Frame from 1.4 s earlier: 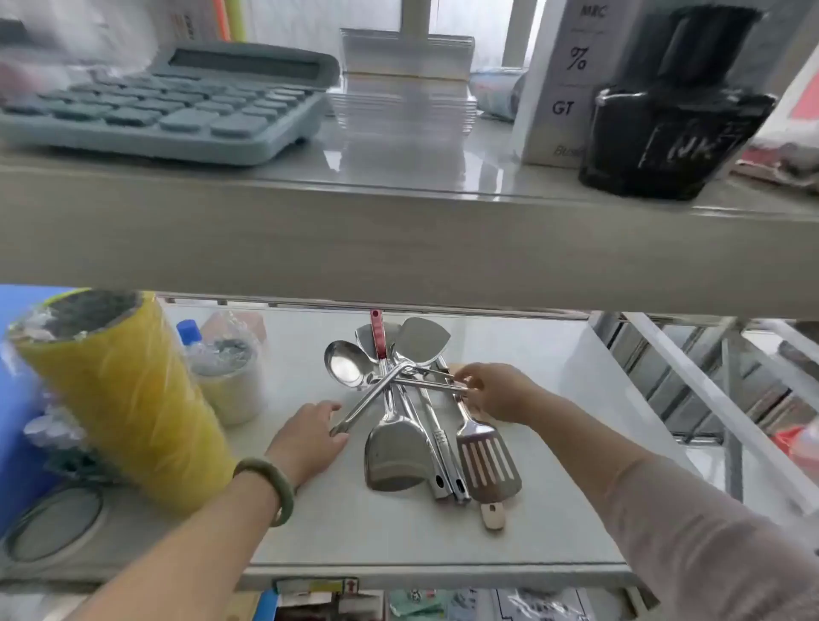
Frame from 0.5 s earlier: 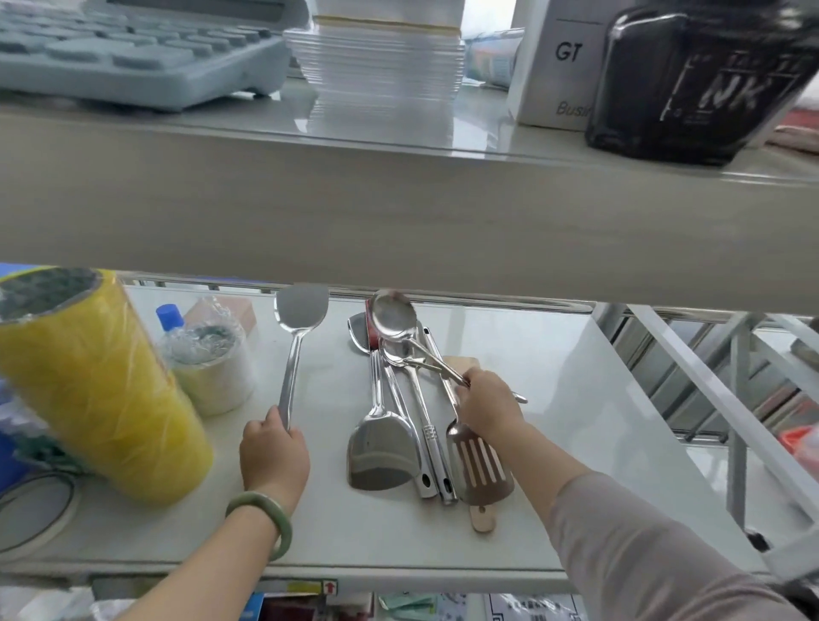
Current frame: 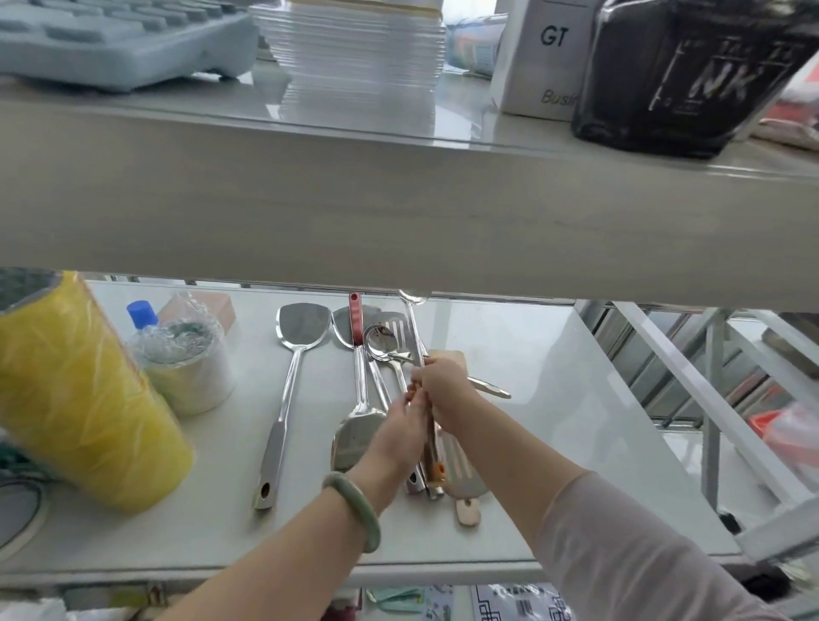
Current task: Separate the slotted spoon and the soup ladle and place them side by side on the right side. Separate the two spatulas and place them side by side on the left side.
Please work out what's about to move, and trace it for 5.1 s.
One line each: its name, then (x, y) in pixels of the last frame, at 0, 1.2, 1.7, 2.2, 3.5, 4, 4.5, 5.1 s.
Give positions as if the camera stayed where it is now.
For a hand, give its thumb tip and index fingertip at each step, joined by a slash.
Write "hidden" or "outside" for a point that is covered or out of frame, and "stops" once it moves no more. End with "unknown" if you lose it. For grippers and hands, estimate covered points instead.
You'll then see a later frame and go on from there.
slotted steel turner: (440, 402) (440, 402) (440, 402) (440, 402) (387, 377) (315, 348) (410, 391) (518, 402)
slotted steel turner: (404, 388) (404, 388) (404, 388) (404, 388) (404, 388) (408, 402) (430, 370) (510, 396)
steel ladle with orange-trimmed handle: (422, 378) (470, 389) (587, 412) (600, 406) stops
small steel ladle: (439, 368) (465, 373) (582, 401) (597, 393) stops
right hand: (413, 374)/(410, 374) (462, 389)/(456, 397) (583, 426)/(578, 430) (590, 412)/(608, 390) (457, 374)/(441, 378) (408, 421)/(417, 402) (424, 382)/(421, 386) (506, 411)/(502, 413)

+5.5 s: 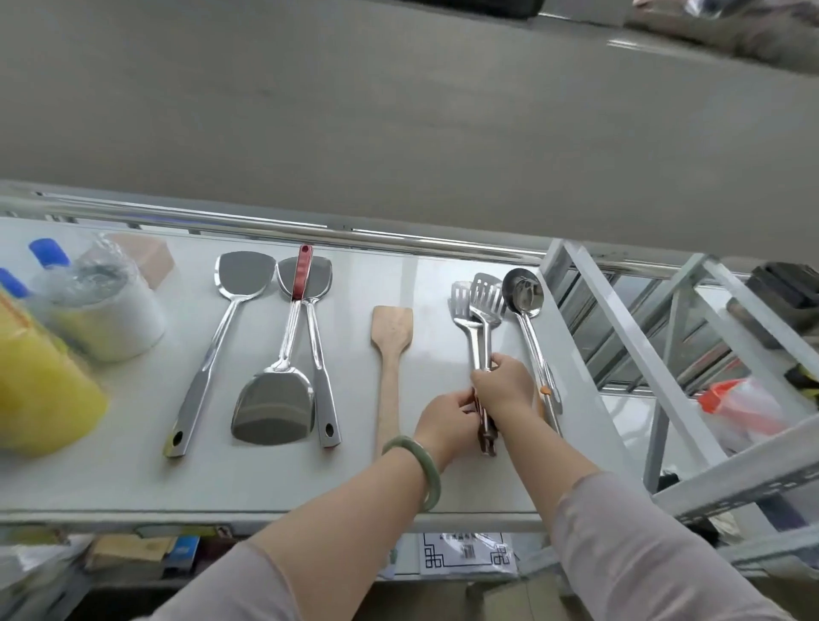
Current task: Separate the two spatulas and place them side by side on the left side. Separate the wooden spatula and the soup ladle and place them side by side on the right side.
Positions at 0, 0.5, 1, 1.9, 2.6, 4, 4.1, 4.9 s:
solid steel spatula: (214, 348) (214, 348) (214, 348) (214, 348) (214, 348) (415, 362) (425, 366) (448, 358)
steel spatula with red-backed handle: (288, 346) (288, 346) (288, 346) (302, 289) (329, 395) (439, 359) (449, 363) (463, 361)
solid steel spatula: (316, 350) (316, 350) (316, 350) (373, 355) (332, 390) (454, 361) (462, 362) (470, 361)
slotted steel turner: (477, 362) (489, 351) (500, 371) stops
left hand: (483, 414)/(506, 402) (397, 383)/(414, 352) (241, 353)/(249, 338) (300, 292)/(317, 283) (310, 349)/(326, 355) (427, 380)/(433, 371) (442, 382)/(442, 373) (435, 375)/(430, 352)
right hand: (481, 377)/(479, 378) (463, 355)/(486, 336) (309, 359)/(327, 335) (366, 361)/(358, 359) (308, 402)/(321, 385) (426, 366)/(427, 357) (438, 367)/(443, 367) (460, 355)/(470, 333)

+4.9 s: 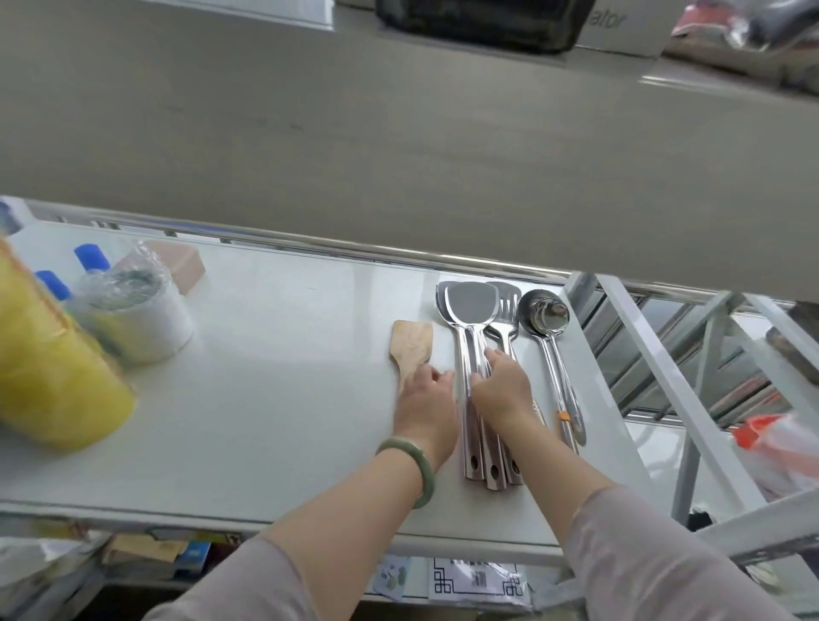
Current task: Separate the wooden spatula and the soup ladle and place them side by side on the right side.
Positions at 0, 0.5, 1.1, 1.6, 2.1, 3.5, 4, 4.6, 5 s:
solid steel spatula: (466, 378) (466, 378) (478, 380) (495, 384) (491, 378) (230, 358) (229, 358) stops
steel spatula with red-backed handle: (481, 380) (481, 380) (492, 383) (510, 388) (507, 384) (238, 362) stops
solid steel spatula: (489, 380) (494, 382) (494, 382) (494, 382) (503, 380) (263, 361) (257, 361) stops
slotted steel turner: (509, 359) (509, 359) (509, 359) (509, 359) (509, 359) (509, 359) (509, 359) (509, 359) (520, 377)
steel ladle with orange-trimmed handle: (558, 391) (555, 387) (559, 393) (567, 390) (572, 399) stops
wooden spatula: (409, 399) (425, 395) (443, 397) (462, 400) stops
left hand: (452, 393)/(448, 369) (436, 421)/(427, 385) (507, 417)/(482, 373) (502, 415)/(489, 374) (508, 401)/(503, 398) (226, 373)/(241, 368) (248, 363)/(248, 330) (520, 430)/(510, 397) (537, 428)/(547, 441)
right hand: (478, 374)/(489, 352) (532, 380)/(552, 359) (557, 417)/(560, 382) (550, 393)/(547, 368) (520, 391)/(515, 363) (239, 374)/(258, 335) (293, 362)/(303, 320) (550, 413)/(538, 377) (545, 414)/(544, 381)

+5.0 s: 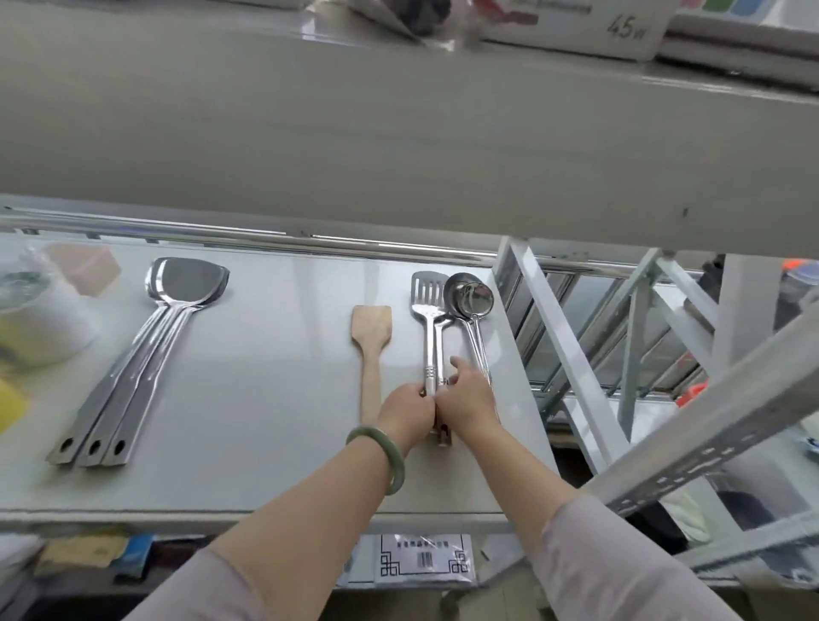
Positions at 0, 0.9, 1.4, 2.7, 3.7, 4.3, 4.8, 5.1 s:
slotted steel turner: (442, 359) (331, 344) (230, 354) (244, 352) stops
slotted steel turner: (430, 356) (327, 336) (233, 350) stops
steel ladle with orange-trimmed handle: (481, 370) (481, 370) (481, 370) (478, 375) (310, 370) (314, 368) (410, 380) (441, 382)
small steel ladle: (484, 355) (484, 355) (484, 355) (482, 356) (322, 353) (327, 351) (419, 364) (446, 363)
wooden spatula: (370, 384) (370, 384) (370, 384) (370, 384) (370, 384) (377, 384) (485, 393) (501, 391)
left hand: (434, 402)/(439, 414) (333, 371)/(343, 393) (226, 381)/(232, 407) (474, 411)/(478, 404) (313, 400)/(324, 406) (325, 403)/(319, 370) (415, 418)/(418, 391) (461, 419)/(452, 397)
right hand: (447, 389)/(452, 358) (338, 360)/(321, 359) (234, 374)/(230, 387) (485, 378)/(496, 374) (318, 380)/(306, 394) (367, 390)/(365, 371) (478, 390)/(477, 377) (497, 394)/(497, 365)

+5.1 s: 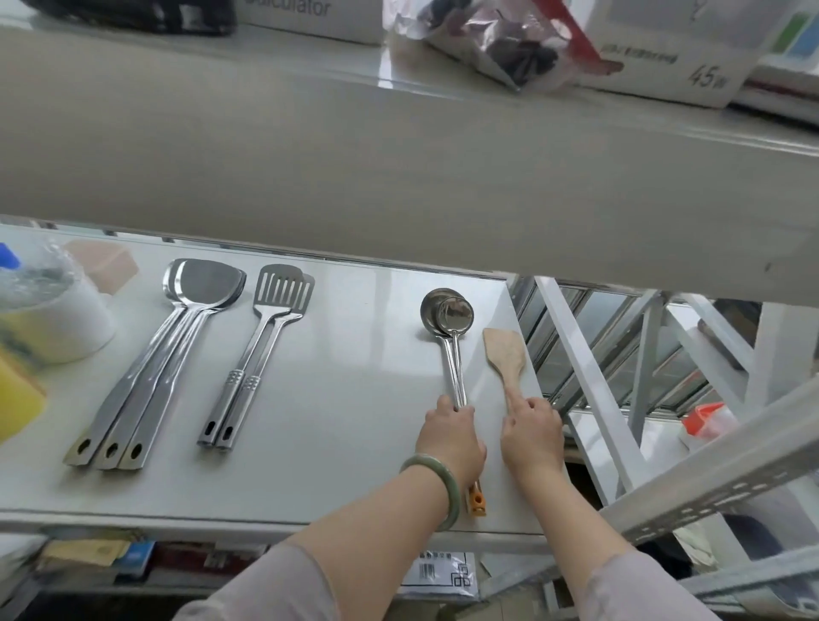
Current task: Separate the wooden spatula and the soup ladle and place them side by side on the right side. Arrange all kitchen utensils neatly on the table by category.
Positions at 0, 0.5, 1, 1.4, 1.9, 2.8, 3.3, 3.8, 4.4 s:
solid steel spatula: (138, 359) (138, 359) (138, 359) (138, 359) (138, 359) (140, 359) (142, 354) (113, 352) (108, 355)
steel spatula with red-backed handle: (160, 361) (160, 361) (160, 361) (160, 361) (160, 361) (160, 360) (196, 356) (203, 353) (195, 353)
solid steel spatula: (175, 362) (175, 362) (175, 362) (175, 362) (175, 362) (172, 361) (209, 355) (216, 350) (231, 351)
slotted steel turner: (262, 359) (262, 359) (259, 361) (346, 362) (388, 362) (376, 364) stops
slotted steel turner: (247, 353) (250, 351) (249, 354) (336, 362) (313, 363) (329, 355) stops
left hand: (478, 435)/(468, 411) (262, 391)/(258, 359) (222, 416)/(225, 411) (317, 413)/(313, 412) (303, 428)/(296, 422) (101, 402)/(110, 381) (125, 405)/(130, 362) (115, 393)/(116, 357) (182, 413)/(175, 382)
right hand: (513, 411)/(513, 381) (377, 379)/(386, 345) (237, 392)/(249, 370) (335, 406)/(342, 394) (378, 395)/(388, 381) (122, 393)/(155, 361) (161, 385)/(191, 352) (183, 363)/(196, 346) (219, 374)/(237, 356)

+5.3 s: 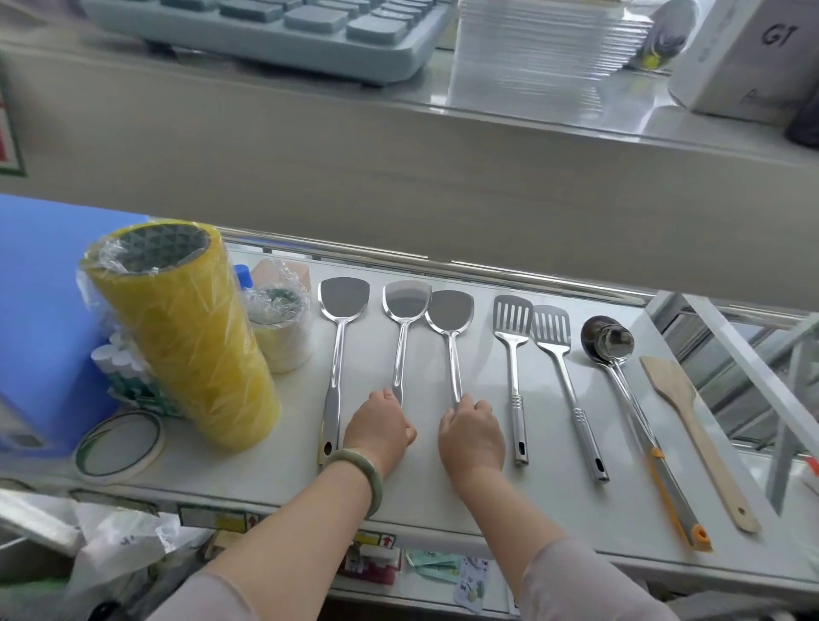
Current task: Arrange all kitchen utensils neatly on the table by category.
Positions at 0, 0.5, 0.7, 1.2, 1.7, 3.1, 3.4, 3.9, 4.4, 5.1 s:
slotted steel turner: (571, 391) (571, 391) (571, 391) (571, 391) (571, 391) (573, 395) (575, 398) (587, 405) stops
slotted steel turner: (514, 379) (514, 379) (514, 379) (514, 379) (514, 379) (518, 384) (521, 389) (529, 393) stops
small steel ladle: (637, 405) (637, 405) (637, 405) (637, 405) (637, 405) (637, 405) (637, 405) (637, 405) (637, 405) (662, 420)
left hand: (398, 417)/(383, 389) (384, 416)/(377, 389) (345, 420)/(326, 393) (334, 415)/(315, 387) (367, 420)/(350, 383) (534, 431)/(506, 421) (544, 447)/(520, 421) (552, 450)/(533, 433) (672, 491)/(642, 454) (685, 496)/(646, 457)
right hand: (455, 408)/(463, 403) (447, 399)/(461, 369) (380, 407)/(403, 399) (387, 420)/(403, 403) (431, 398)/(462, 369) (588, 437)/(589, 435) (587, 439)/(588, 439) (598, 443)/(599, 442) (675, 443)/(673, 432) (675, 458)/(676, 459)

